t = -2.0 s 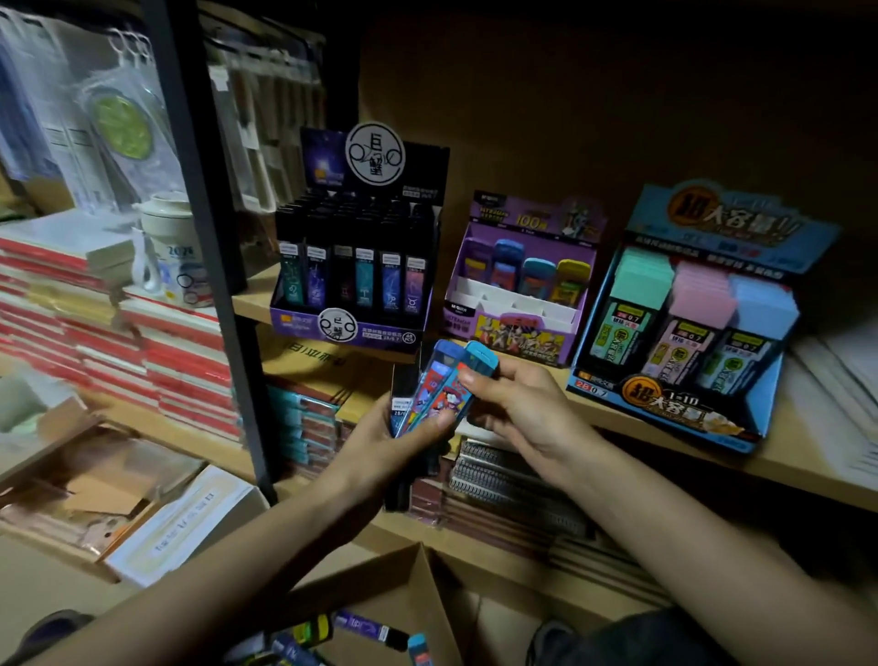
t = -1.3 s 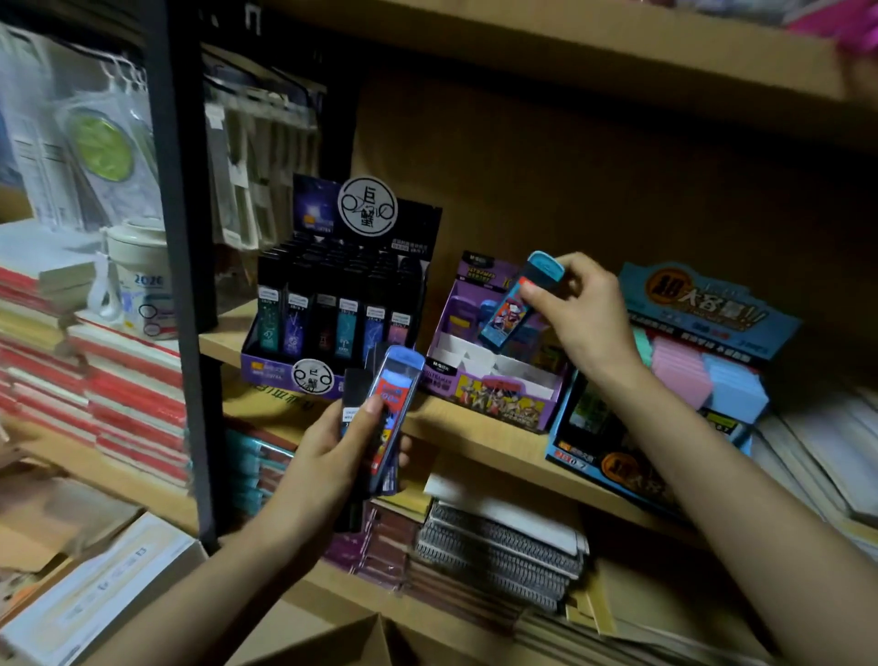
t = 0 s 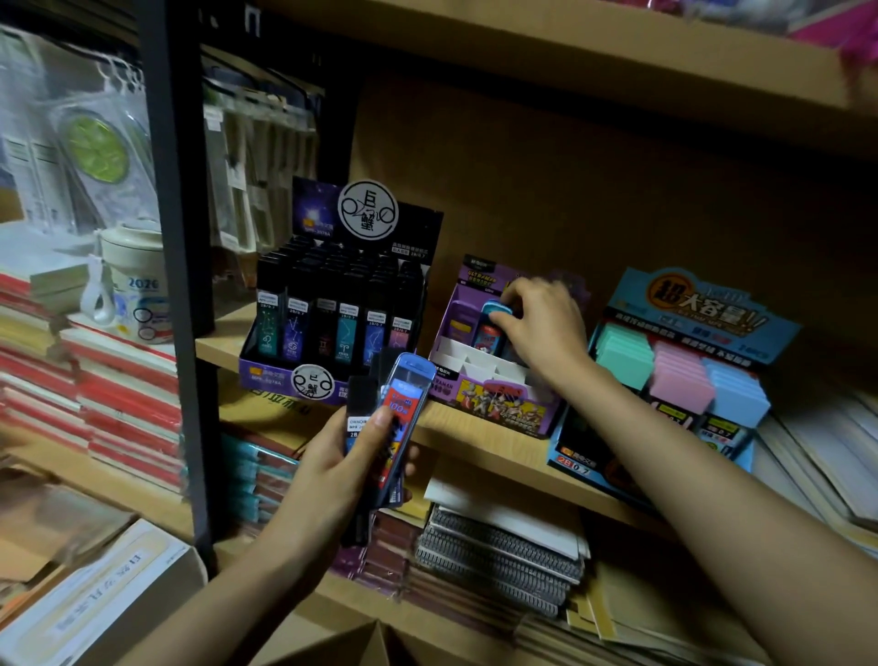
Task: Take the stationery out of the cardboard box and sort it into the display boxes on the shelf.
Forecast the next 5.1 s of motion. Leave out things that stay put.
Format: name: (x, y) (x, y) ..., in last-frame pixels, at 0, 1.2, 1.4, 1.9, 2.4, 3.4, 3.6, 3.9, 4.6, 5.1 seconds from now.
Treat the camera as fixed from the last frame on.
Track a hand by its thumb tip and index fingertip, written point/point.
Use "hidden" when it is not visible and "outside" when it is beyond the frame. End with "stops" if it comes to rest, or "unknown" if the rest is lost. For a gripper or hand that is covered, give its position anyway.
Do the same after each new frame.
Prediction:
teal-capped cartoon lead case: (491, 331) (517, 343) stops
blue-capped cartoon lead case: (397, 419) (413, 429) (415, 438) (508, 302) (491, 330) stops
black-capped blue lead tube: (383, 371) (384, 409) (384, 412) (383, 431) (382, 433) (409, 315) (342, 311) (318, 322) (326, 328) (331, 331)
black-capped teal lead tube: (358, 445) (354, 449) (356, 452) (350, 449) (349, 451) (285, 432) (234, 430) (212, 426) (220, 430) (210, 432)
left hand: (386, 419)/(402, 408) (400, 428)/(401, 416) (399, 428)/(402, 415) (376, 415)/(390, 413) (371, 419)/(386, 412) (315, 402)/(332, 402) (263, 394)/(279, 397) (240, 383)/(260, 400) (248, 393)/(260, 402) (236, 390)/(264, 394)
right hand: (491, 306)/(503, 298) (461, 334)/(472, 352) (424, 396)/(425, 410) (517, 269)/(518, 266) (489, 314)/(501, 304) (429, 279)/(434, 278) (354, 269)/(355, 265) (320, 285)/(323, 281) (284, 309)/(281, 338) (362, 295)/(359, 300)

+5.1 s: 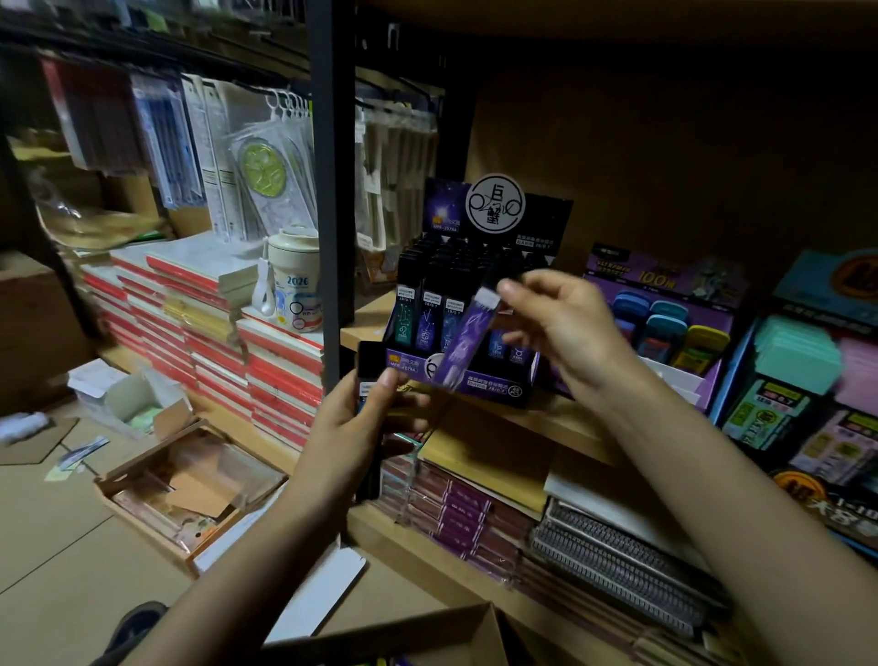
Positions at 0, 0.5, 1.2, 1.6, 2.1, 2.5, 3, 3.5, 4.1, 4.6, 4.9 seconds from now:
black-capped teal lead tube: (368, 409) (364, 418) (423, 404) (529, 347) (529, 332) (501, 333) stops
left hand: (393, 373)/(410, 379) (372, 366)/(373, 386) (434, 378)/(440, 374) (491, 348)/(485, 315) (455, 300)/(474, 259) (456, 307)/(476, 258) (405, 382)/(418, 363) outside outside outside outside
right hand: (498, 288)/(495, 292) (494, 285)/(486, 279) (491, 308)/(484, 329) (540, 308)/(538, 314) (516, 292)/(506, 283) (505, 299)/(512, 299) (505, 327)/(517, 339) outside outside outside outside

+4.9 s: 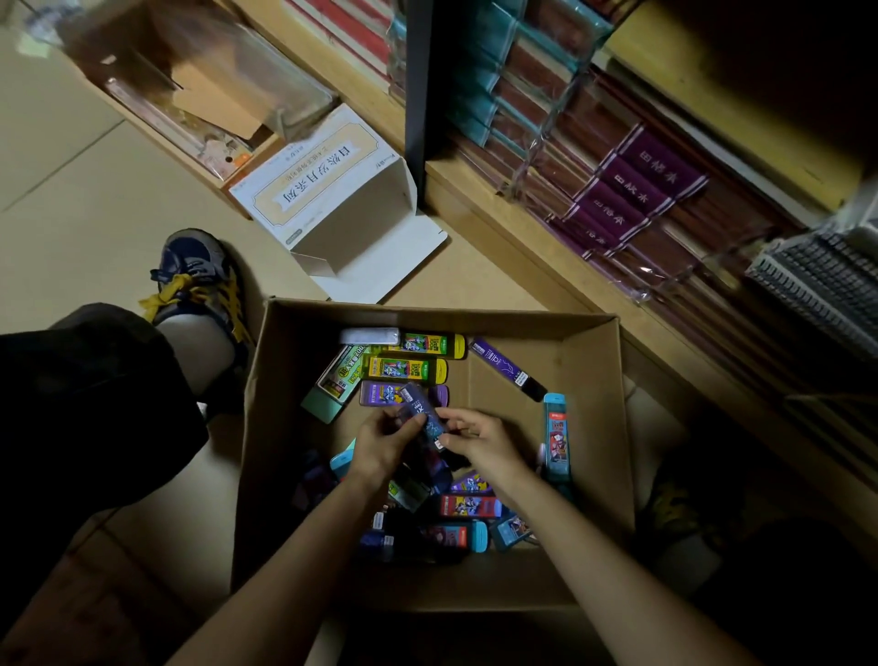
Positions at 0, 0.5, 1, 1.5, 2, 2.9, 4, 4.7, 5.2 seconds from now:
black-capped dark blue lead tube: (428, 419) (446, 425) (472, 415) (597, 435) (709, 413) hidden hidden hidden hidden
blue-capped cartoon lead case: (426, 443) (430, 450) (453, 448) (523, 377) (685, 426) hidden hidden hidden hidden
purple cartoon lead case: hidden hidden hidden (514, 315) (637, 305) hidden hidden hidden hidden
left hand: (425, 418)/(416, 419) (424, 414)/(421, 414) (451, 399)/(446, 398) (467, 333)/(474, 317) (613, 364)/(584, 305) unknown
right hand: (443, 442)/(435, 412) (452, 449)/(444, 424) (479, 432)/(464, 408) (636, 439)/(641, 405) (790, 425)/(767, 388) unknown

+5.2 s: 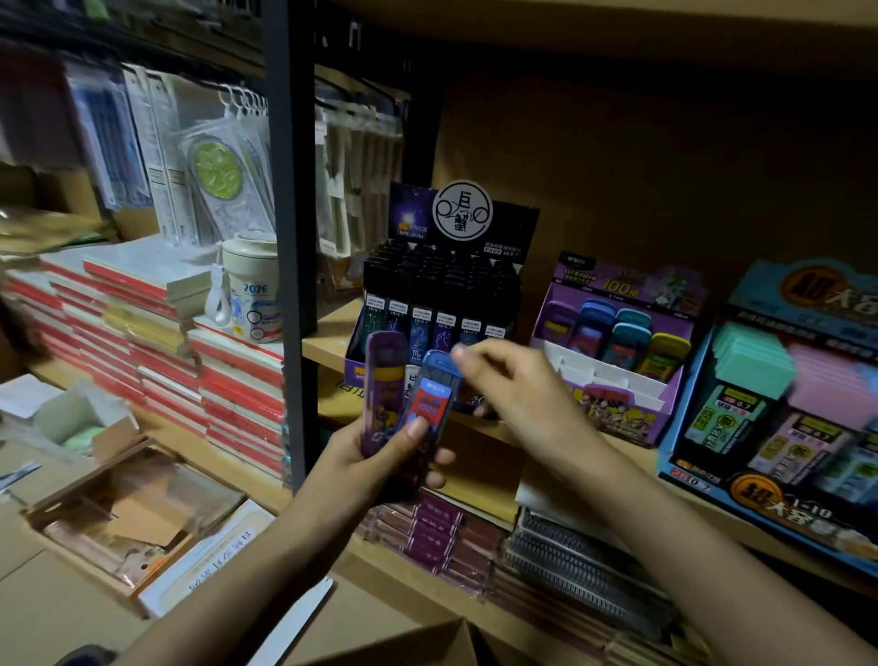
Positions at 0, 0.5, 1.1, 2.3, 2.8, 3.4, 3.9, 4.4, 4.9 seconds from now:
blue-capped cartoon lead case: (428, 404) (622, 338) (596, 325) (592, 334) stops
purple cartoon lead case: (384, 393) (434, 406) (470, 421) (489, 425) (601, 316) (555, 316) hidden hidden hidden
left hand: (420, 431)/(431, 417) (439, 414)/(455, 417) (474, 427)/(487, 437) (495, 436)/(508, 440) (556, 410)/(547, 362) (547, 415)/(557, 379) (474, 475)/(484, 441) outside outside
right hand: (450, 349)/(443, 376) (641, 303)/(631, 290) (616, 293)/(619, 271) (588, 327)/(581, 328) (639, 275)/(645, 267) (563, 282)/(568, 263) (547, 323)/(538, 327) outside outside

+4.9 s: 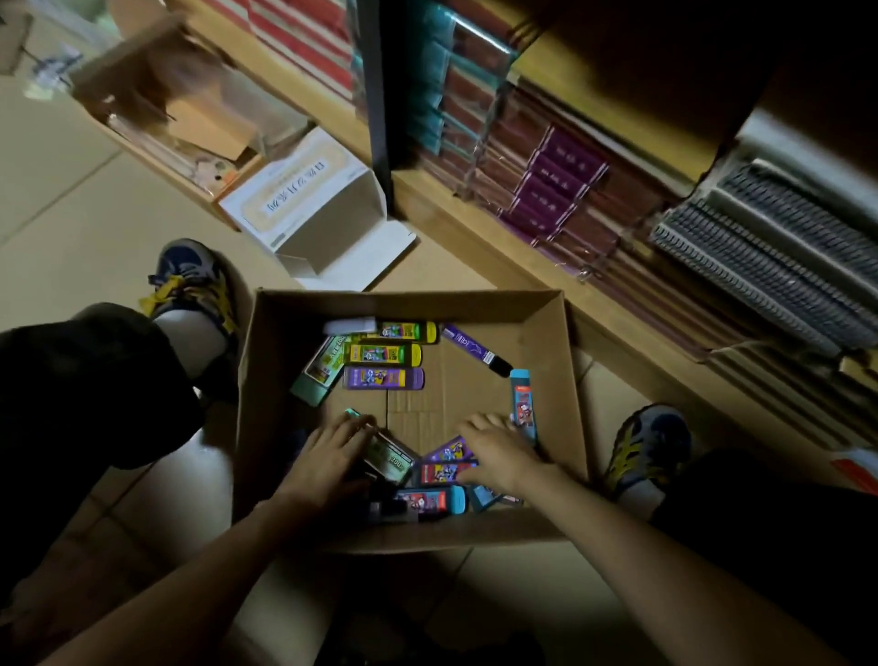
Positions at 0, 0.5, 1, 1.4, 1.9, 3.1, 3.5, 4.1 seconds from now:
blue-capped cartoon lead case: (446, 474) (442, 478) (466, 422) (481, 382) (671, 241) hidden hidden hidden
purple cartoon lead case: (451, 452) (449, 431) (448, 411) (447, 352) (606, 217) hidden hidden hidden
wide mint-green lead case: (380, 452) (381, 461) (393, 406) (442, 371) (600, 259) hidden hidden hidden
left hand: (373, 472)/(375, 413) (373, 477)/(377, 415) (394, 415)/(395, 398) (456, 360)/(458, 352) (601, 208)/(585, 190) unknown
right hand: (454, 472)/(451, 419) (455, 477)/(451, 465) (465, 434)/(464, 418) (476, 390)/(479, 365) (629, 330)/(641, 261) unknown

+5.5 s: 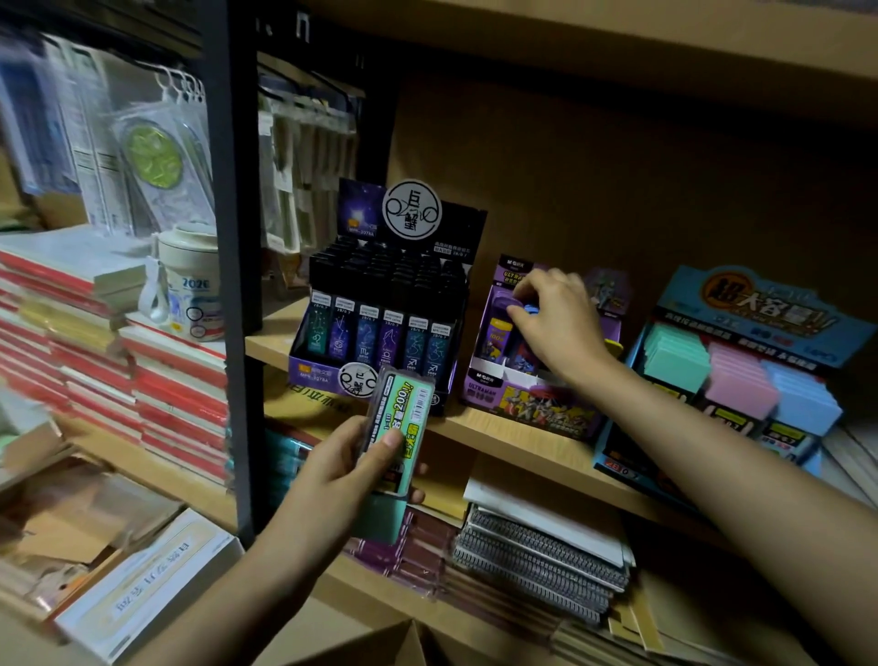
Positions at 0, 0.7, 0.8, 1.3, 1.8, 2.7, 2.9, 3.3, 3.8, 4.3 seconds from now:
wide mint-green lead case: (392, 455) (402, 462) (407, 464) (422, 453) (568, 448) (653, 407) (660, 411) (660, 411) hidden hidden
left hand: (394, 434)/(408, 419) (407, 449)/(421, 432) (419, 463)/(425, 438) (420, 424)/(420, 406) (565, 451)/(548, 415) (615, 466)/(599, 443) (565, 514)/(548, 489) outside outside outside
right hand: (509, 304)/(516, 294) (428, 419)/(422, 416) (437, 418)/(434, 415) (443, 514)/(443, 499) (602, 421)/(608, 414) (693, 387)/(688, 400) (706, 399)/(699, 433) outside outside outside

